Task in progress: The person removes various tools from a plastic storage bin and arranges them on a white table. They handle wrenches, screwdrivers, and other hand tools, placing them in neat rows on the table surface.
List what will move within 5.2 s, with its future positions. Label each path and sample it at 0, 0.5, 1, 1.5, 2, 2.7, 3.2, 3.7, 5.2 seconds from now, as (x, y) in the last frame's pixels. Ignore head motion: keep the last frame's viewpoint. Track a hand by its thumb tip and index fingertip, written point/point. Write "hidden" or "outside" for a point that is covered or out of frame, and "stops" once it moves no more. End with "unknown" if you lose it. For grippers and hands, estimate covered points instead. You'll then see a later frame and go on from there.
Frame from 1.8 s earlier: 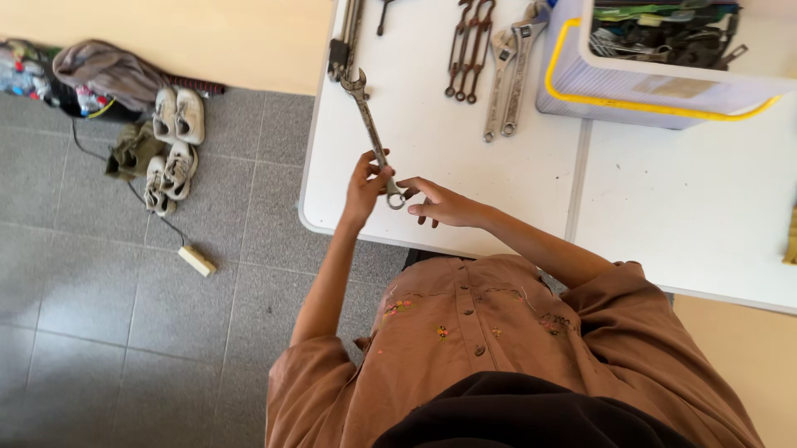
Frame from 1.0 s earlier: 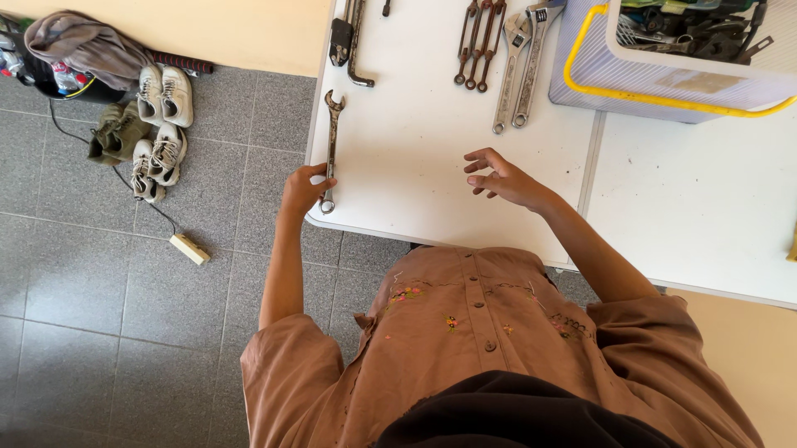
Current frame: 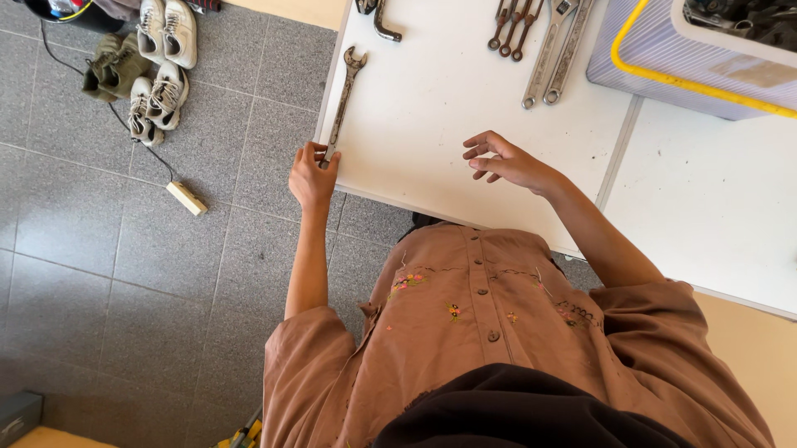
bright green toothbrush: hidden hidden outside outside outside outside outside outside (479, 25)
left hand: (337, 156)/(321, 154) (337, 157)/(322, 154) (449, 96)/(428, 65) outside outside outside outside (457, 6)/outside (473, 53)/(470, 28)
right hand: (472, 163)/(467, 148) (490, 159)/(483, 145) (687, 95)/(678, 86) outside outside outside outside outside (461, 100)/(466, 73)

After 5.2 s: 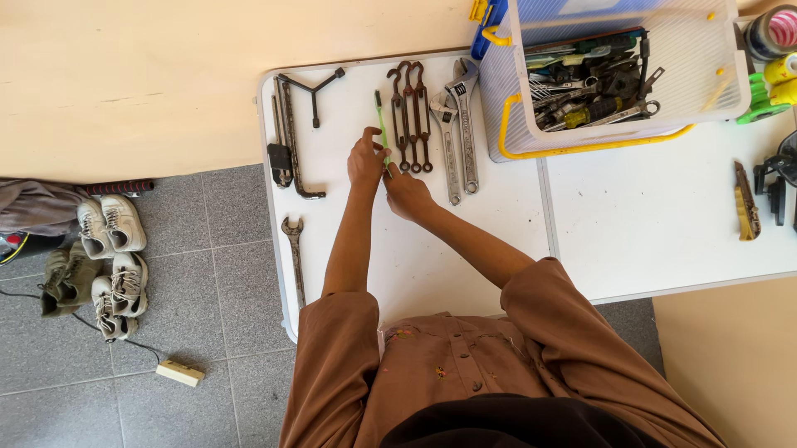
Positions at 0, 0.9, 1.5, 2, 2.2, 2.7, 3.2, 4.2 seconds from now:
dark teal and white toothbrush: hidden hidden hidden hidden (559, 34) (561, 36) (581, 0) outside
yellow-green toothbrush: hidden hidden hidden hidden hidden (579, 45) (579, 45) (549, 50)
left hand: (387, 153)/(376, 135) (388, 149)/(380, 134) (388, 120)/(375, 105) (599, 26)/(606, 5) (557, 35)/(570, 17) (546, 49)/(556, 24) (556, 35)/(552, 22) (566, 8)/outside
right hand: (393, 194)/(388, 171) (396, 200)/(385, 180) (547, 130)/(543, 120) (579, 58)/(570, 35) (577, 61)/(569, 37) (581, 34)/(585, 23) outside (561, 60)/(566, 42)

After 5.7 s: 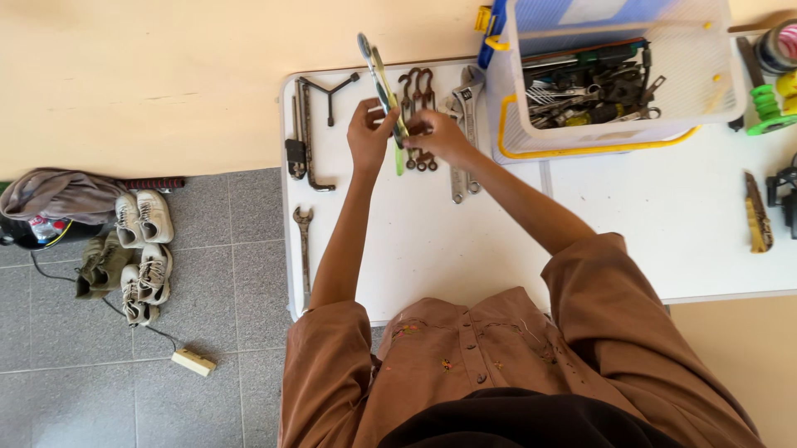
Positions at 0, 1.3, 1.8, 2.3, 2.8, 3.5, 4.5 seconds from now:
dark teal and white toothbrush: (380, 82) (373, 160) (373, 160) (377, 160) (384, 155) stops
yellow-green toothbrush: (390, 97) (394, 137) (392, 135) (388, 141) stops
left hand: (396, 110)/(385, 104) (383, 167)/(375, 171) (384, 168)/(375, 172) (391, 172)/(377, 173) (398, 174)/(379, 173) stops
right hand: (404, 139)/(409, 128) (389, 169)/(394, 166) (387, 169)/(387, 162) (425, 134)/(426, 133) (403, 164)/(402, 150) (405, 165)/(403, 152) (410, 166)/(405, 153)

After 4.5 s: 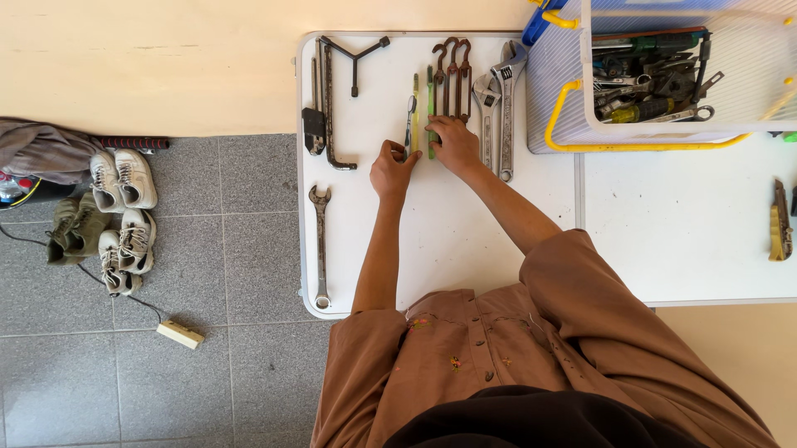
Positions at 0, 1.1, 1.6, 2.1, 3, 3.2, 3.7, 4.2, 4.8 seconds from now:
dark teal and white toothbrush: (408, 134) (408, 136) (407, 135) (406, 137) (399, 137) (397, 137) (398, 133) (399, 115) (399, 122)
left hand: (421, 155)/(400, 155) (420, 155)/(400, 156) (420, 155)/(400, 155) (419, 155)/(399, 157) (416, 148)/(397, 152) (414, 146)/(396, 152) (403, 140)/(398, 149) (397, 127)/(392, 132) (397, 128)/(391, 130)
right hand: (434, 146)/(429, 130) (440, 149)/(439, 125) (439, 150)/(439, 123) (435, 147)/(433, 124) (422, 155)/(418, 140) (424, 156)/(420, 141) (428, 149)/(422, 129) (463, 160)/(464, 146) (471, 175)/(474, 168)

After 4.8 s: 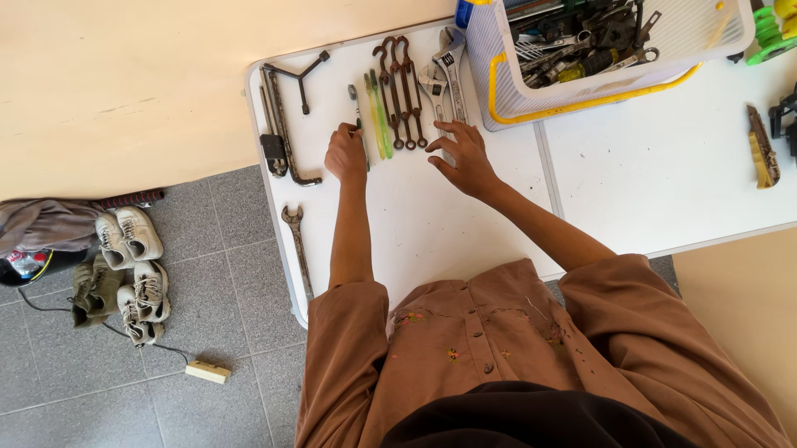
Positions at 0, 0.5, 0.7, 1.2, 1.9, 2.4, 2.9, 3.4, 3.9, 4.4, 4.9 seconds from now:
dark teal and white toothbrush: (359, 126) (365, 124) (364, 121) (371, 119) (373, 119) (372, 118) (371, 119) (370, 116) (371, 98) stops
long screwdriver with green and black handle: (561, 1) (561, 1) (561, 1) (561, 1) (561, 1) (561, 1) (561, 1) (561, 1) (561, 1) (561, 1) (517, 19)
left hand: (358, 131)/(353, 134) (366, 129)/(358, 129) (363, 126)/(357, 126) (368, 126)/(363, 126) (377, 130)/(364, 124) (377, 130)/(363, 123) (375, 131)/(362, 121) (376, 138)/(362, 119) (373, 135)/(352, 114) outside outside
right hand: (430, 162)/(432, 154) (430, 168)/(430, 160) (432, 170)/(431, 162) (432, 172)/(431, 166) (434, 174)/(432, 166) (435, 175)/(433, 167) (438, 173)/(436, 166) (443, 174)/(441, 167) (467, 167)/(463, 159) (585, 8)/(582, 3) (552, 25)/outside

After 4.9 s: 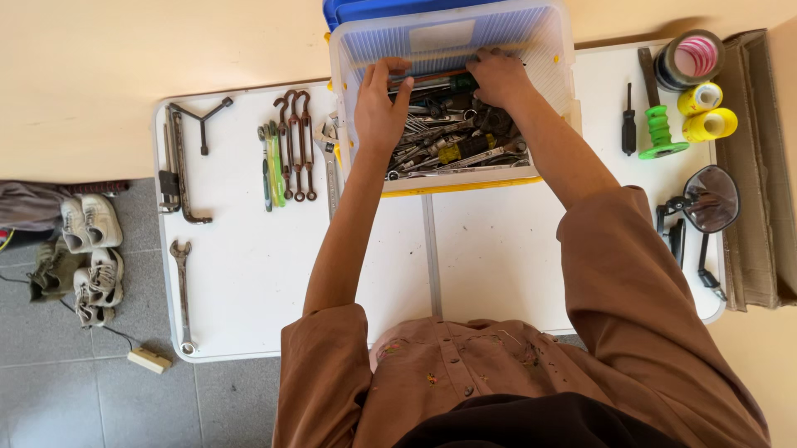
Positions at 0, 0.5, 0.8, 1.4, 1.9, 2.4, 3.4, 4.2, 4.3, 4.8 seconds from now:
long screwdriver with green and black handle: (446, 83) (445, 82) (462, 77) (652, 99) (594, 116) (596, 133) (597, 131) (608, 131) stops
left hand: (409, 79)/(404, 67) (403, 92)/(402, 78) (401, 98)/(401, 74) (396, 81)/(395, 75) (383, 80)/(390, 76) stops
right hand: (480, 93)/(473, 66) (475, 94)/(474, 67) (495, 91)/(501, 60) (638, 128)/(639, 123) (584, 148)/(601, 146) (582, 165)/(606, 162) (593, 174)/(604, 180) (601, 175)/(616, 179) stops

